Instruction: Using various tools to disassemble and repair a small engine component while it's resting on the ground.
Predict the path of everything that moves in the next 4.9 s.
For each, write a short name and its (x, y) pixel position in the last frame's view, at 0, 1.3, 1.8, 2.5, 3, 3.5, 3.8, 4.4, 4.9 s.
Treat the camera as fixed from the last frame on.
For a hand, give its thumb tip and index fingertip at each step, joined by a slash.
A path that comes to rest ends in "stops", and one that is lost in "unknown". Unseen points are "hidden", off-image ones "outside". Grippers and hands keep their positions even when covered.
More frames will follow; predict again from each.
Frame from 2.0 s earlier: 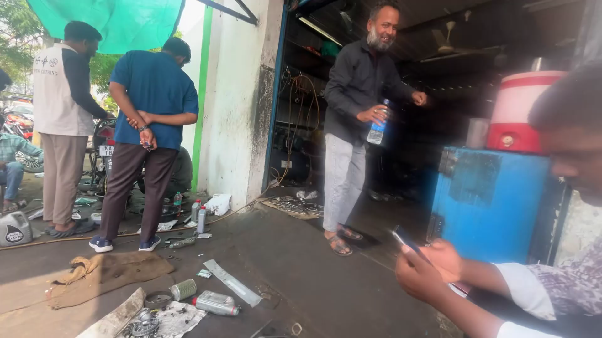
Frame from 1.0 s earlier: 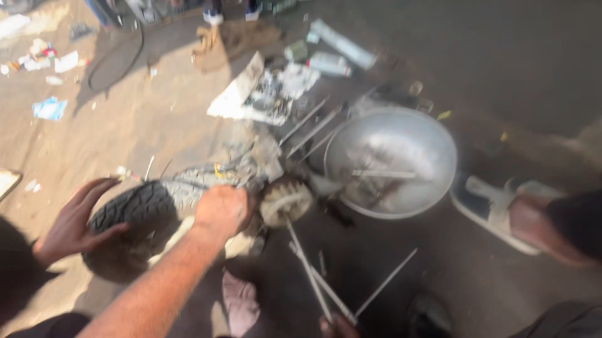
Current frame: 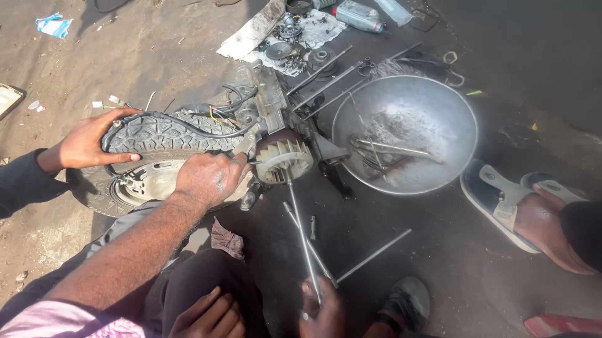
long steel T-handle socket wrench: (304, 242) (306, 236) (304, 241) (304, 237) (302, 237) (300, 239) (302, 242) (285, 245) (283, 235)
green-handled screwdriver: (246, 163) (254, 148) (261, 146) (255, 148) (254, 149) (252, 149) (244, 155) (244, 156) (231, 155)
left hand: (242, 171)/(232, 167) (241, 153)/(233, 151) (240, 151)/(239, 146) (234, 154)/(234, 147) (238, 154)/(238, 147) (236, 154)/(228, 152) (227, 162)/(227, 155) (221, 166)/(227, 157) (210, 169)/(217, 156)
right hand: (305, 285)/(307, 281) (308, 280)/(310, 275) (306, 281)/(308, 280) (305, 281)/(306, 280) (300, 283)/(300, 282) (300, 286)/(300, 287) (303, 289)/(307, 282) (289, 289)/(292, 284) (290, 282)/(298, 270)

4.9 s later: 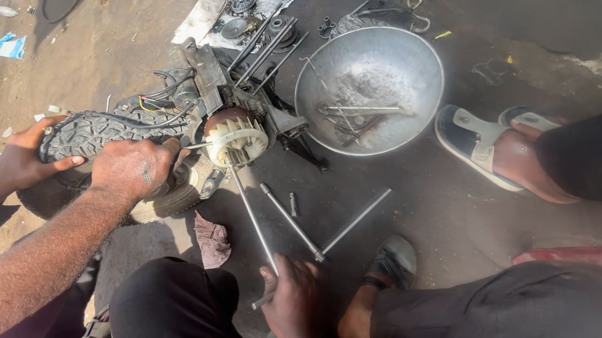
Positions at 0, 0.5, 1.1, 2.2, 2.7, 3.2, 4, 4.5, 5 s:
long steel T-handle socket wrench: (254, 223) (261, 222) (268, 225) (275, 221) (268, 224) (260, 225) (293, 222) (275, 229) (266, 217)
green-handled screwdriver: (182, 148) (195, 140) (200, 135) (205, 130) (181, 135) (176, 141) (190, 180) (197, 170) (195, 167)
left hand: (160, 167)/(169, 152) (191, 150)/(180, 146) (186, 140)/(179, 141) (191, 137)/(181, 136) (167, 146)/(156, 144) (166, 155)/(156, 151) (196, 181)/(191, 185) (198, 176)/(197, 181) (194, 170)/(196, 177)
right hand: (267, 268)/(276, 255) (264, 267)/(264, 275) (271, 267)/(270, 270) (283, 261)/(278, 265) (272, 265)/(271, 268) (266, 269)/(262, 271) (311, 276)/(305, 275) (292, 278)/(292, 277) (285, 267)/(291, 250)

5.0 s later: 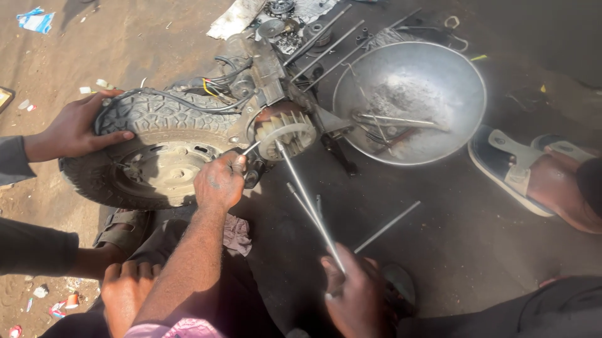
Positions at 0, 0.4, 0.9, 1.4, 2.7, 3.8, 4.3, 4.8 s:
long steel T-handle socket wrench: (312, 209) (311, 210) (316, 213) (314, 211) (310, 210) hidden (315, 217) (320, 219)
green-handled screwdriver: (244, 155) (245, 157) (249, 146) (262, 123) (261, 127) (255, 128) (265, 130) (261, 133)
left hand: (243, 158)/(241, 165) (245, 161)/(239, 162) (238, 164)/(245, 139) (257, 136)/(241, 132) (251, 143)/(246, 126) (241, 147)/(237, 147) (251, 146)/(245, 141) (254, 148)/(246, 142)
right hand: (327, 259)/(333, 244) (321, 260)/(330, 245) (324, 263)/(330, 244) (325, 262)/(328, 241) (307, 260)/(317, 260) unknown

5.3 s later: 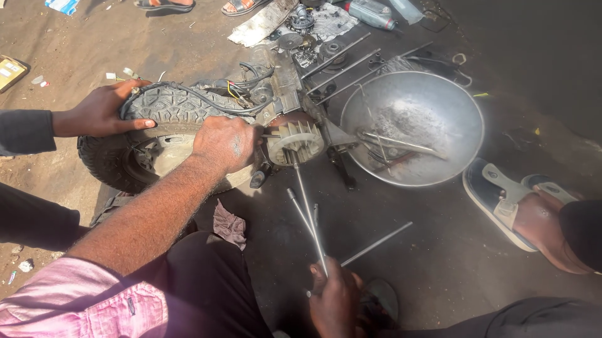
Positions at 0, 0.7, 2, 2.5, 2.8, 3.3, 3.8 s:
long steel T-handle socket wrench: (311, 221) (312, 224) (335, 215) (332, 218) (333, 216) stops
green-handled screwdriver: (261, 136) (260, 137) (253, 147) (256, 144) (257, 142) (260, 147) (268, 144)
left hand: (251, 147)/(244, 141) (250, 151)/(240, 147) (240, 158)/(245, 148) (244, 156)/(247, 143) (243, 156)/(250, 144) (249, 160)/(249, 159) (260, 156)/(259, 144)
right hand: (316, 267)/(319, 263) (313, 267)/(319, 263) (343, 260)/(345, 256) (334, 262)/(332, 264) (339, 269)/(338, 262) (331, 258)/(334, 258) (335, 255)/(340, 250)

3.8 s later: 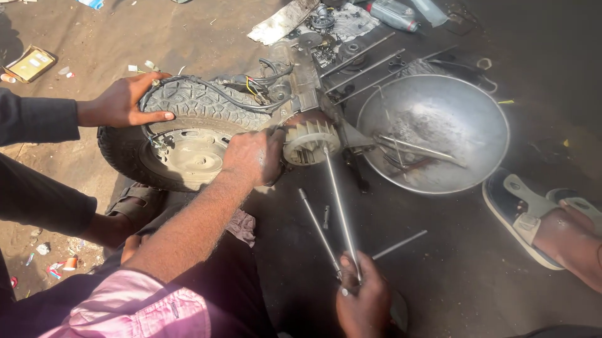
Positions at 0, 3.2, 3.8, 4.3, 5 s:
long steel T-handle socket wrench: (342, 214) (340, 208) (330, 207) (349, 208) (336, 212)
green-handled screwdriver: (281, 143) (212, 132) (221, 131) (249, 131) (262, 135)
left hand: (273, 154)/(272, 143) (203, 119)/(192, 113) (214, 123)/(204, 113) (244, 124)/(239, 125) (252, 135)/(252, 138)
right hand: (343, 258)/(348, 253) (335, 255)/(340, 248) outside (358, 272)/(362, 271) (335, 256)/(332, 257)

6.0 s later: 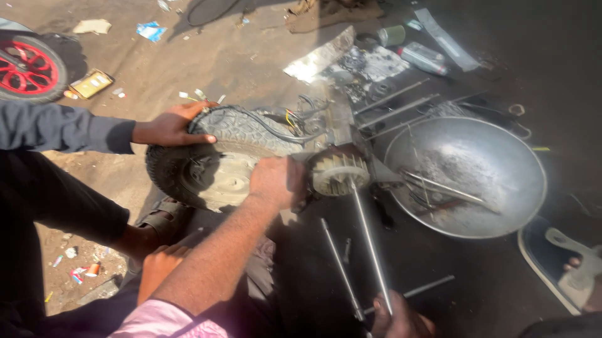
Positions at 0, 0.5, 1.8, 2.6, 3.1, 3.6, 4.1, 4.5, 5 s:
long steel T-handle socket wrench: (369, 249) (373, 245) (354, 248) (342, 247) (343, 248) (343, 256) (349, 251) (352, 256) (358, 249)

